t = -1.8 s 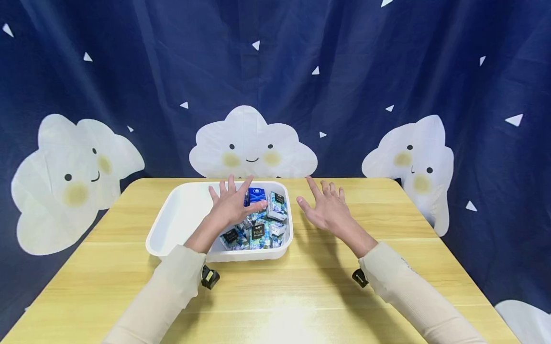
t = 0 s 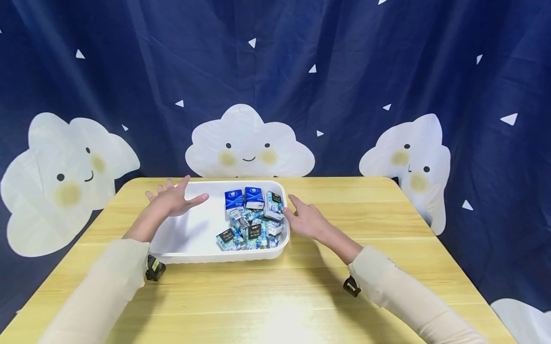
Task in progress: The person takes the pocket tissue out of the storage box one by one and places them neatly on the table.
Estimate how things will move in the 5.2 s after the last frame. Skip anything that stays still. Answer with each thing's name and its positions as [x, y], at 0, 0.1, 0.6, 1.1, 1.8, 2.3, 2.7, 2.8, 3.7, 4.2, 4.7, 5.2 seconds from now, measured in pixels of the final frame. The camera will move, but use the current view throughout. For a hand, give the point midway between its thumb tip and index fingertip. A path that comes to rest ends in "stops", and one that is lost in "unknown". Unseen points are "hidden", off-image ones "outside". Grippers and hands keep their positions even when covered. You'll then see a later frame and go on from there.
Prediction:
left hand: [194, 186] [189, 188] [170, 192] [155, 210] [157, 209] [158, 204] unknown
right hand: [284, 201] [284, 202] [283, 207] [283, 207] [282, 207] [280, 207] [280, 206] [279, 205] [270, 196] [269, 202] [270, 204] [269, 198]

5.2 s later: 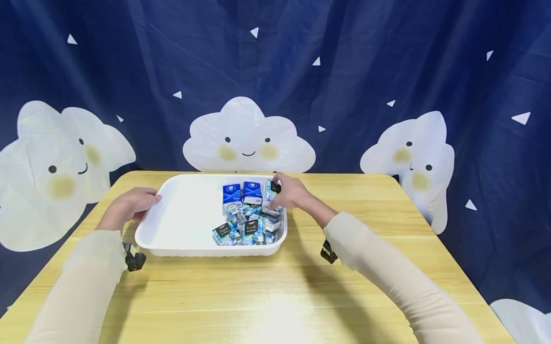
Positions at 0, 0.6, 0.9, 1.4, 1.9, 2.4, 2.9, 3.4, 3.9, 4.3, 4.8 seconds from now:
light blue floral tissue pack: [273, 193] [293, 185] [303, 195] [309, 209] [310, 209] [308, 206] stops
right hand: [270, 194] [293, 187] [304, 197] [310, 210] [308, 210] [308, 207] [307, 204] [303, 196] [280, 193] [259, 203] [246, 219]

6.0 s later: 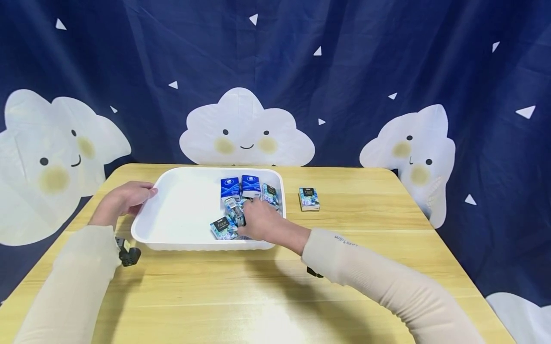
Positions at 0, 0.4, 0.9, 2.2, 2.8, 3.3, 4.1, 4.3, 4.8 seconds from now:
light blue floral tissue pack: [244, 223] [254, 212] [283, 186] [327, 194] [326, 196] stops
right hand: [241, 223] [246, 209] [276, 180] [322, 189] stops

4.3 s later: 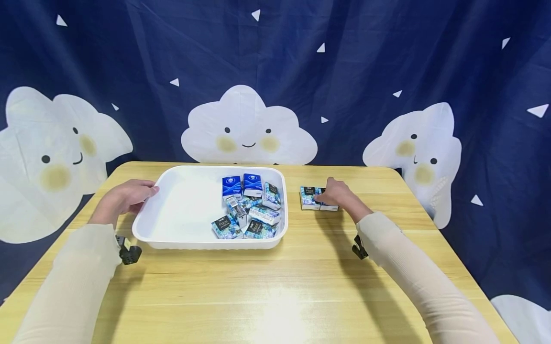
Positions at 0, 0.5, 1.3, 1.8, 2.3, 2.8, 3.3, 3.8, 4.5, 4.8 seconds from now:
light blue floral tissue pack: [264, 215] [264, 215] [264, 215] [264, 215] [264, 215] [259, 214] [259, 215] [259, 211] [274, 182] [294, 176]
right hand: [322, 190] [322, 190] [288, 180] [266, 190] [255, 206] [254, 214] [257, 219] [262, 215] [280, 187] [298, 178]

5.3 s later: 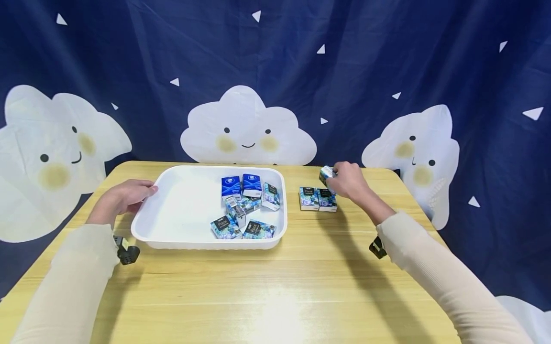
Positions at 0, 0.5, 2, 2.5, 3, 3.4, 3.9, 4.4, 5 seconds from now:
light blue floral tissue pack: [329, 177] [347, 189] [349, 200] [347, 200] stops
right hand: [333, 180] [354, 191] [352, 197] [348, 196] [343, 194] [343, 194] [346, 189] [320, 176] [271, 193]

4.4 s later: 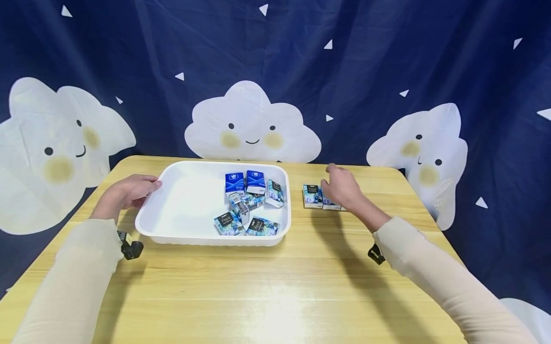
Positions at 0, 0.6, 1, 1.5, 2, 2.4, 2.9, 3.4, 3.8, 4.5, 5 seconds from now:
light blue floral tissue pack: [262, 227] [262, 227] [262, 227] [260, 227] [258, 226] [259, 226] [259, 227] [259, 225] [260, 221] [266, 201] [282, 193]
right hand: [325, 174] [275, 191] [261, 206] [253, 220] [256, 223] [258, 221] [258, 222] [258, 221] [257, 219] [260, 199] [276, 190]

